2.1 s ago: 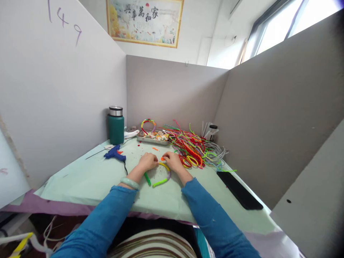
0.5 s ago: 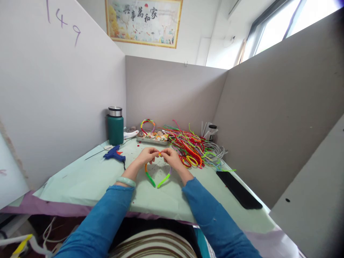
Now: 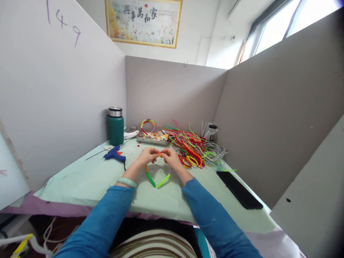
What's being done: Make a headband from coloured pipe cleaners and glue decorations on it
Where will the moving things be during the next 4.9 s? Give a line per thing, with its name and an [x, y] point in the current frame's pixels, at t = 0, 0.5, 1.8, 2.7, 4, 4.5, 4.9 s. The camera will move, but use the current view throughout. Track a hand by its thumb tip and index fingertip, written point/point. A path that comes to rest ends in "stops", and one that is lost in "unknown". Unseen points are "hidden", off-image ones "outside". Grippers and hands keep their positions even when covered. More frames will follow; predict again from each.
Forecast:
blue hot glue gun: [114, 153] [114, 153] [156, 142] [154, 148] stops
small orange decoration: [159, 153] [154, 152] [135, 141] [141, 146] stops
left hand: [161, 156]/[160, 155] [155, 151]/[154, 151] [136, 140]/[135, 141] [141, 147]/[141, 146] stops
right hand: [161, 154]/[161, 154] [161, 159]/[160, 157] [150, 147]/[154, 145] [152, 150]/[149, 159] stops

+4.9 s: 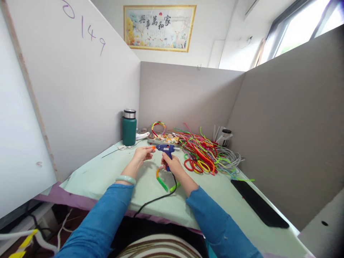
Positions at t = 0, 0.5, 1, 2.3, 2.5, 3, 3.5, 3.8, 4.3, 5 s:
blue hot glue gun: [167, 150] [167, 151] [167, 151] [166, 151] [167, 151] [167, 151] [157, 148] [126, 154] [130, 157] [130, 157]
small orange decoration: [154, 148] [153, 148] [153, 147] [153, 147] [154, 147] [153, 148] [132, 138] [119, 127] [153, 140] [165, 157]
left hand: [155, 149]/[154, 148] [154, 148]/[153, 148] [154, 148]/[153, 148] [154, 149]/[154, 148] [155, 149]/[154, 148] [155, 149]/[153, 148] [132, 139]/[132, 138] [119, 130]/[120, 128] [154, 141]/[153, 140] [164, 157]/[166, 158]
right hand: [164, 153]/[163, 161] [164, 153]/[163, 161] [164, 153]/[164, 160] [163, 154]/[164, 163] [163, 153]/[164, 162] [163, 153]/[164, 162] [154, 150]/[155, 154] [126, 162]/[130, 157] [168, 158]/[169, 160] [173, 163]/[172, 163]

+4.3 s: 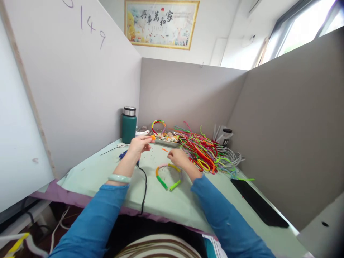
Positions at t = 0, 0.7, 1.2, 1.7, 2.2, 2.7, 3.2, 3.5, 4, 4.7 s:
multicoloured pipe cleaner headband: [168, 176] [166, 174] [165, 173] [166, 171] [167, 170] [167, 169] [172, 161] [172, 161] [170, 163] [169, 162]
small orange decoration: [153, 138] [165, 156] [166, 158] [168, 154] [170, 151] [172, 150] [173, 148] [175, 150] [173, 148] [170, 147]
left hand: [154, 139]/[153, 138] [164, 156]/[166, 156] [164, 158]/[166, 158] [166, 156]/[168, 154] [168, 153]/[170, 151] [168, 153]/[170, 153] [171, 149]/[171, 149] [172, 152]/[173, 151] [170, 149]/[171, 151] [167, 147]/[165, 151]
right hand: [168, 156]/[168, 158] [173, 162]/[172, 162] [173, 161]/[172, 161] [174, 158]/[173, 158] [175, 155]/[174, 156] [175, 155]/[174, 156] [177, 151]/[176, 144] [176, 152]/[173, 147] [174, 150]/[173, 145] [177, 151]/[175, 152]

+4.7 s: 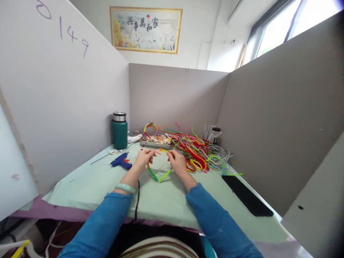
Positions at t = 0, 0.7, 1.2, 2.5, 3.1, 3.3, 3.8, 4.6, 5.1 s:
multicoloured pipe cleaner headband: [160, 165] [153, 160] [116, 148] [158, 177] stops
blue hot glue gun: [121, 161] [121, 161] [121, 161] [121, 161] [121, 161] [121, 161] [121, 161] [142, 147] [143, 152]
small orange decoration: [161, 150] [150, 145] hidden [157, 165] [157, 165] [157, 165] [157, 165] hidden hidden
small red decoration: [142, 149] [140, 150] [140, 150] [158, 155] [154, 157] [155, 157] [154, 156] [116, 149] [126, 154]
left hand: [158, 150]/[157, 154] [150, 147]/[148, 149] [109, 139]/[108, 142] [156, 160]/[157, 157] [156, 157]/[155, 160] [156, 157]/[156, 160] [155, 156]/[154, 157] [114, 148]/[114, 148] [127, 154]/[126, 153]
right hand: [168, 153]/[167, 155] [169, 153]/[166, 157] [145, 153]/[143, 153] [160, 154]/[160, 156] [157, 158]/[155, 156] [158, 158]/[156, 159] [157, 156]/[154, 160] [143, 153]/[140, 150] [141, 157]/[143, 161]

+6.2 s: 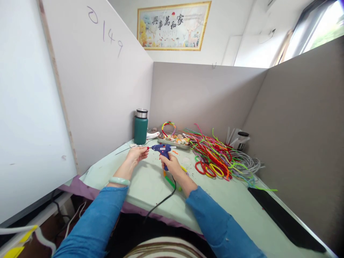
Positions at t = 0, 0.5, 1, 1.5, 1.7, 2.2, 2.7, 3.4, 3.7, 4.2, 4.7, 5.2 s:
blue hot glue gun: [162, 150] [161, 150] [161, 151] [162, 150] [161, 151] [161, 150] [143, 152] [147, 155] stops
small red decoration: [148, 148] [148, 148] [148, 148] [148, 149] [148, 148] [148, 148] [130, 133] [180, 152] [179, 153] [178, 153] [182, 153] [184, 155]
left hand: [148, 148]/[148, 148] [149, 148]/[147, 148] [149, 148]/[147, 148] [149, 148]/[148, 149] [150, 148]/[148, 148] [150, 148]/[148, 149] [130, 134]/[129, 134] [180, 151]/[179, 152] [178, 152]/[179, 154] [177, 153]/[178, 154] [181, 153]/[182, 155] [183, 154]/[183, 156]
right hand: [161, 156]/[162, 159] [161, 156]/[162, 159] [161, 157]/[162, 159] [161, 156]/[162, 158] [161, 157]/[162, 158] [161, 156]/[162, 158] [145, 159]/[147, 156] [187, 169]/[187, 169] [184, 160]/[186, 162] [186, 164]/[185, 164] [185, 159]/[186, 158] [185, 159]/[186, 155]

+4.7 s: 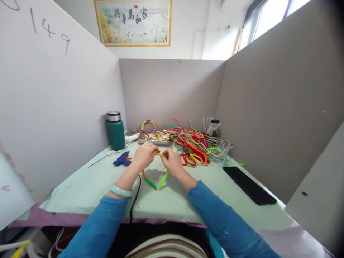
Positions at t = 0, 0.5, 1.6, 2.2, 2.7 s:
multicoloured pipe cleaner headband: [156, 171] [157, 171] [156, 163] stops
small red decoration: [158, 150] [161, 152] [165, 148] [165, 150] [166, 148]
right hand: [163, 156]/[163, 155] [162, 156]/[163, 152] [166, 151]/[164, 147] [164, 152]/[164, 152] [166, 150]/[165, 146]

